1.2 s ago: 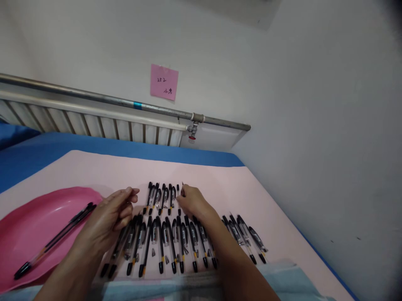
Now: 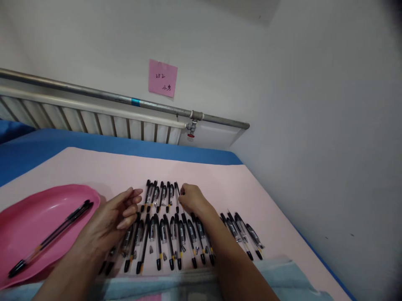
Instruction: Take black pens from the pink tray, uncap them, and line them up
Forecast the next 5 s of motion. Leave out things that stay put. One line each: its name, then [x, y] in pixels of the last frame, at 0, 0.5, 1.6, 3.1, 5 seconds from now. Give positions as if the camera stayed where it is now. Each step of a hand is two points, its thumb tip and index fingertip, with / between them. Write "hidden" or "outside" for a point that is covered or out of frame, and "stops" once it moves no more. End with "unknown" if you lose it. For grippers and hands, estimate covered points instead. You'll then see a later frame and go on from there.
left hand: [134, 191]/[141, 190] [133, 192]/[140, 190] [137, 190]/[147, 189] [133, 190]/[143, 190] [116, 185]/[122, 186]
right hand: [184, 197]/[181, 194] [181, 190]/[178, 190] [146, 213]/[141, 213] [187, 206]/[183, 205] [186, 192]/[183, 189]

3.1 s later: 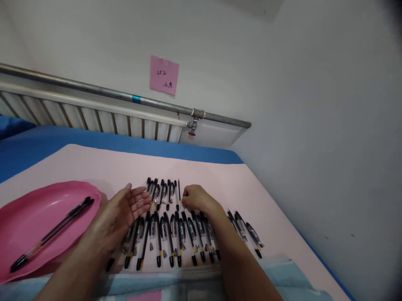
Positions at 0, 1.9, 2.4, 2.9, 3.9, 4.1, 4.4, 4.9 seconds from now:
black pen with clear barrel: [51, 232] [51, 232] [60, 213] [65, 200] [124, 216] [126, 223] [132, 208] [129, 216]
clear and black pen cap: [84, 202] hidden hidden [77, 195] [121, 188] [101, 181] hidden hidden
left hand: [134, 187]/[144, 188] [117, 182]/[122, 184] unknown
right hand: [187, 204]/[183, 203] [187, 191]/[184, 187] [186, 189]/[184, 187] [186, 187]/[182, 186] [131, 222]/[136, 227] [130, 227]/[136, 231] [135, 212]/[135, 218] [136, 215]/[133, 222]

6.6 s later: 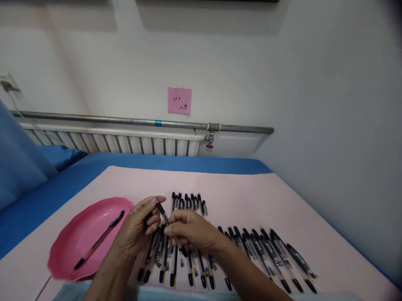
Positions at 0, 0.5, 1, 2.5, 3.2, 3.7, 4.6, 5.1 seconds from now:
black pen with clear barrel: [169, 225] [169, 226] [169, 225] [183, 219] [214, 207] [180, 206] [183, 207] [179, 207]
thin pen ink refill: hidden hidden hidden [153, 205] [169, 219] [173, 221] [145, 213] [168, 231]
left hand: [158, 199]/[163, 198] [159, 198]/[164, 198] [159, 198]/[163, 199] [130, 192]/[128, 194] [155, 198]/[157, 201] [162, 200]/[164, 202] [137, 198]/[135, 198] [177, 208]/[174, 214]
right hand: [166, 231]/[173, 230] [166, 233]/[173, 232] [166, 231]/[172, 230] [180, 226]/[182, 226] [212, 204]/[213, 206] [178, 213]/[180, 215] [181, 214]/[186, 215] [176, 214]/[182, 218]

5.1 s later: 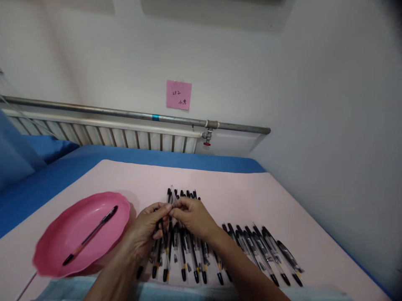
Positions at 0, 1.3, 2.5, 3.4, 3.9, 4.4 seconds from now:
black pen with clear barrel: [174, 204] [163, 216] [204, 203] [203, 206] [200, 199] [204, 207]
thin pen ink refill: [162, 227] [145, 220] [154, 229] [161, 226] [195, 205] [205, 210]
left hand: [172, 204]/[168, 211] [154, 195]/[152, 200] [162, 198]/[163, 199] [168, 200]/[166, 203] [165, 202]/[166, 198] [169, 209]/[173, 203]
right hand: [170, 211]/[176, 215] [164, 228]/[171, 234] [198, 199]/[200, 201] [201, 200]/[200, 203] [194, 211]/[194, 215] [207, 208]/[204, 208]

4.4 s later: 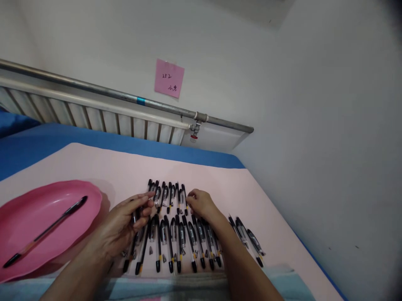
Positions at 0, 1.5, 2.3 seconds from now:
left hand: [148, 200]/[153, 193] [158, 202]/[163, 198] [154, 200]/[159, 199]
right hand: [189, 199]/[185, 200] [175, 203]/[172, 206] [192, 205]/[190, 209]

